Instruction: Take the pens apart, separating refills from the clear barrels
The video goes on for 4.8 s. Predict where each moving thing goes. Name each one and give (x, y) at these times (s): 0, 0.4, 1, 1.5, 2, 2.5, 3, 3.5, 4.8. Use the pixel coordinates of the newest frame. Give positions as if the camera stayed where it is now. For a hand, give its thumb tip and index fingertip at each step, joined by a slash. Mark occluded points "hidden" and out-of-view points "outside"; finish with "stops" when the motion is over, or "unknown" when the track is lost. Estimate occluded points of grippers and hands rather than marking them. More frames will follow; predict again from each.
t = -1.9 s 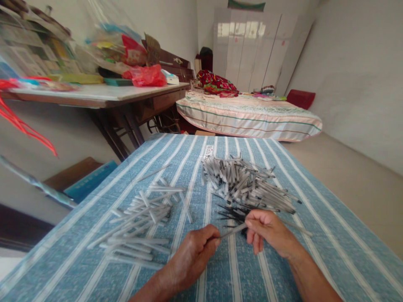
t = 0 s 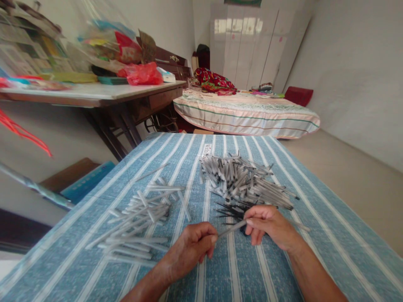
clear pen barrel: (232, 229) (199, 212) (163, 190) hidden hidden hidden hidden hidden hidden
clear pen barrel: hidden hidden hidden hidden hidden (222, 186) (231, 225) (227, 228) (229, 225)
left hand: (217, 239)/(216, 248) (187, 221)/(185, 227) (160, 193)/(158, 192) (189, 181)/(190, 181) (217, 174)/(216, 168) (220, 188)/(223, 188) (220, 240)/(230, 228) (221, 238)/(222, 238) (222, 237)/(225, 234)
right hand: (246, 222)/(246, 223) (259, 209)/(261, 215) (256, 210)/(259, 217) (254, 207)/(256, 215) (254, 207)/(256, 215) (251, 209)/(253, 215) (238, 225)/(247, 242) (236, 220)/(242, 239) (237, 217)/(240, 231)

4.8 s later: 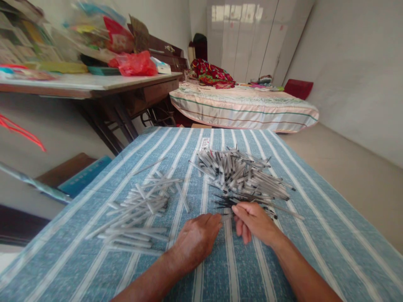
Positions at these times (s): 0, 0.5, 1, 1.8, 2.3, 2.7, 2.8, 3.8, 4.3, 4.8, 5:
clear pen barrel: (225, 215) (226, 214) (226, 215) (225, 218) (221, 216) (177, 193) (173, 190) hidden hidden hidden hidden
black pen refill: hidden hidden hidden hidden (232, 215) (238, 206) (238, 207) hidden hidden hidden hidden
clear pen barrel: hidden hidden hidden hidden hidden hidden hidden hidden hidden (207, 190) (232, 214)
left hand: (219, 226)/(222, 224) (221, 226)/(221, 225) (219, 225)/(219, 225) (216, 227)/(216, 229) (214, 222)/(212, 226) (173, 197)/(173, 199) (167, 195)/(168, 196) (175, 186)/(179, 181) unknown
right hand: (233, 207)/(236, 221) (231, 218)/(232, 218) (237, 217)/(239, 215) (248, 221)/(244, 220) (240, 214)/(238, 216) (253, 208)/(253, 214) (253, 209)/(252, 215) (250, 206)/(251, 212) (249, 205)/(251, 211) (246, 202)/(247, 209) (243, 204)/(249, 218)

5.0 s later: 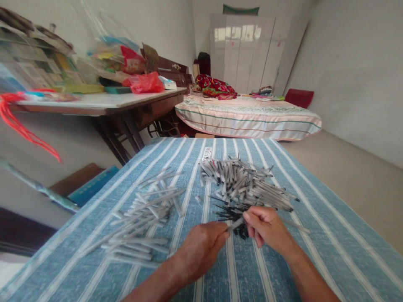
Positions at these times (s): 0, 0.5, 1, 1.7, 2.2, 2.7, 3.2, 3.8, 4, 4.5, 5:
clear pen barrel: (234, 226) (231, 232) (230, 230) (231, 230) (232, 233) (231, 232) (221, 231) hidden hidden hidden hidden
clear pen barrel: hidden hidden hidden hidden hidden hidden hidden hidden hidden (206, 179) (226, 209)
left hand: (227, 232)/(223, 246) (224, 238)/(215, 254) (224, 237)/(213, 251) (224, 237)/(215, 252) (227, 239)/(217, 257) (226, 239)/(215, 259) (212, 236)/(204, 250) (186, 208)/(189, 204) (197, 206)/(199, 207) (203, 182)/(199, 180) (208, 220)/(209, 229)
right hand: (244, 215)/(251, 231) (240, 228)/(242, 230) (240, 223)/(240, 228) (239, 226)/(241, 230) (241, 231)/(242, 229) (246, 225)/(246, 225) (253, 219)/(254, 224) (258, 212)/(261, 218) (258, 210)/(262, 219) (253, 214)/(257, 222) (252, 208)/(255, 220)

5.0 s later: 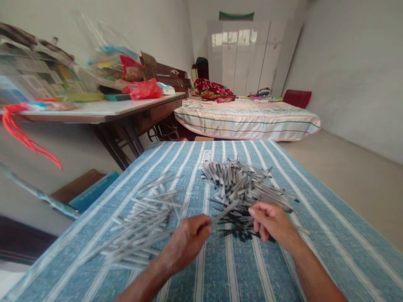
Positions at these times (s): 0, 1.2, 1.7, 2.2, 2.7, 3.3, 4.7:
clear pen barrel: (225, 211) (230, 228) (230, 228) (230, 228) (230, 229) hidden hidden
left hand: (207, 223)/(209, 231) (213, 235)/(210, 250) stops
right hand: (250, 210)/(254, 222) (247, 218)/(247, 222) (248, 212)/(251, 228) (247, 222)/(244, 219) (248, 217)/(253, 226) (265, 223)/(268, 223) (239, 227)/(248, 242)

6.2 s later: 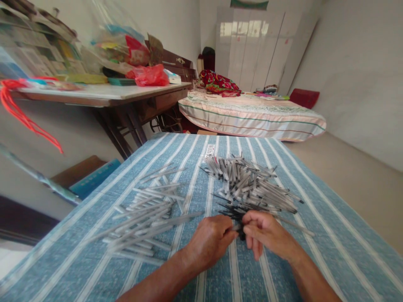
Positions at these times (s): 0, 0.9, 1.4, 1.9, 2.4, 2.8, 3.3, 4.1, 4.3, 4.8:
clear pen barrel: (237, 228) (238, 228) (237, 230) (193, 195) hidden hidden hidden hidden hidden hidden
clear pen barrel: hidden hidden hidden hidden hidden hidden hidden (214, 168) (233, 205) (237, 225)
left hand: (234, 234)/(228, 241) (234, 234)/(229, 241) (234, 236)/(228, 242) (188, 202)/(190, 200) (211, 176)/(209, 172) (210, 185)/(213, 187) (214, 175)/(216, 175) (213, 174)/(213, 177) (228, 207)/(227, 210) (225, 236)/(230, 234)
right hand: (242, 226)/(245, 233) (242, 231)/(243, 228) (244, 225)/(248, 233) (270, 219)/(273, 222) (263, 216)/(266, 220) (266, 212)/(267, 219) (263, 211)/(265, 218) (258, 211)/(260, 219) (252, 212)/(256, 223) (246, 216)/(250, 237)

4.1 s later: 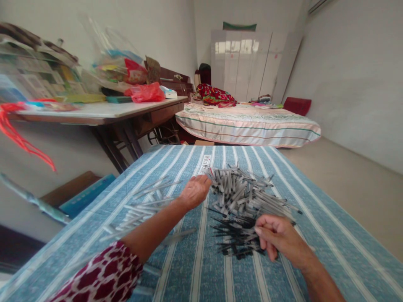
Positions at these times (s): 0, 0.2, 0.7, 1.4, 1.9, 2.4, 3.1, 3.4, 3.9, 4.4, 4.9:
clear pen barrel: (210, 181) (228, 220) (233, 244) (233, 249) (232, 243) (234, 243) (232, 242) (234, 245) (233, 249) (233, 249) (174, 213)
left hand: (208, 188)/(209, 190) (223, 223)/(222, 226) (220, 257)/(226, 254) (222, 260)/(221, 268) (222, 257)/(221, 266) (221, 255)/(223, 262) (223, 252)/(223, 260) (224, 257)/(225, 264) (224, 258)/(223, 264) (221, 257)/(219, 263) (159, 222)/(165, 218)
right hand: (254, 227)/(258, 235) (247, 229)/(253, 241) (241, 234)/(247, 257) (242, 241)/(246, 252) (242, 238)/(244, 243) (240, 242)/(241, 241) (245, 240)/(247, 238) (244, 243)/(246, 244) (243, 245)/(245, 249) (245, 243)/(248, 247) (262, 233)/(263, 236)

